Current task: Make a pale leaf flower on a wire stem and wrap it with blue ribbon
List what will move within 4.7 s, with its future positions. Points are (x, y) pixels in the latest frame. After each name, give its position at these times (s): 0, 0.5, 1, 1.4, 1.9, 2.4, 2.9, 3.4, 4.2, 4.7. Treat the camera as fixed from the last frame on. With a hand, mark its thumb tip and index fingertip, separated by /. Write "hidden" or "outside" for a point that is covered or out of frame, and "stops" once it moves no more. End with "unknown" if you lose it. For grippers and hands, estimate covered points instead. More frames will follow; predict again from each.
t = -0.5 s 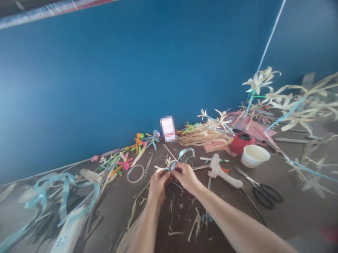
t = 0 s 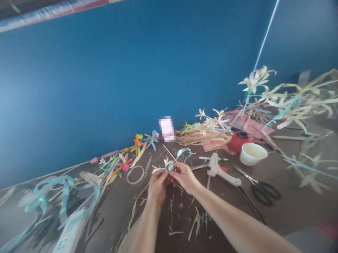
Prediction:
left hand: (169, 171)/(169, 174) (169, 171)/(169, 172) (171, 171)/(170, 172) (170, 171)/(170, 172) (171, 172)/(169, 173) (172, 173)/(170, 172) (170, 172)/(168, 172) (168, 173)/(167, 170) (168, 171)/(166, 167) (167, 172)/(164, 169)
right hand: (169, 171)/(169, 171) (171, 169)/(174, 172) (173, 169)/(176, 169) (173, 168)/(176, 169) (175, 167)/(176, 167) (174, 167)/(176, 168) (172, 168)/(173, 169) (171, 176)/(171, 172) (173, 176)/(169, 175) (174, 174)/(169, 174)

